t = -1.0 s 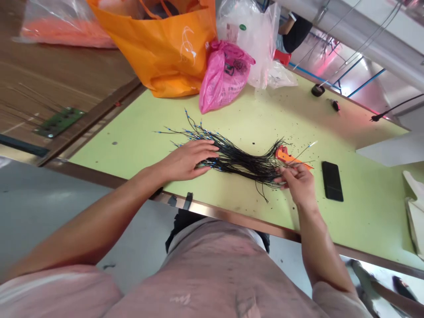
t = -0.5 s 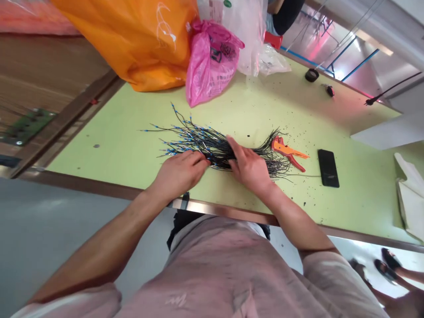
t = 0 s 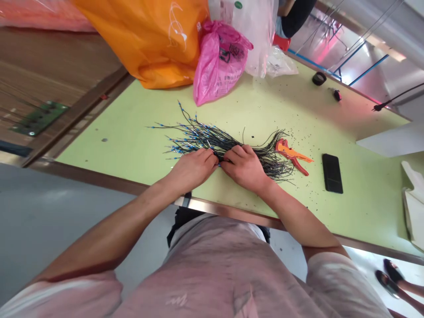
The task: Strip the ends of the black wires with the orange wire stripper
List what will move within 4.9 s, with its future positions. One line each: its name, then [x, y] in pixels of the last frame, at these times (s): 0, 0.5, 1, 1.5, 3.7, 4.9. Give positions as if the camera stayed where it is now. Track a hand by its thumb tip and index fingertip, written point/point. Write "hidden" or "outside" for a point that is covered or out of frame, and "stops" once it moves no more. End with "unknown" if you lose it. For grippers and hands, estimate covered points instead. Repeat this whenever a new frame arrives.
left hand: [216, 163]/[213, 165] [208, 166]/[207, 166] [213, 168]/[210, 171] [198, 158]/[199, 155] unknown
right hand: [222, 164]/[224, 167] [223, 160]/[220, 161] [220, 164]/[217, 166] [223, 155]/[220, 161] [219, 143]/[215, 144] [206, 107]/[206, 109]

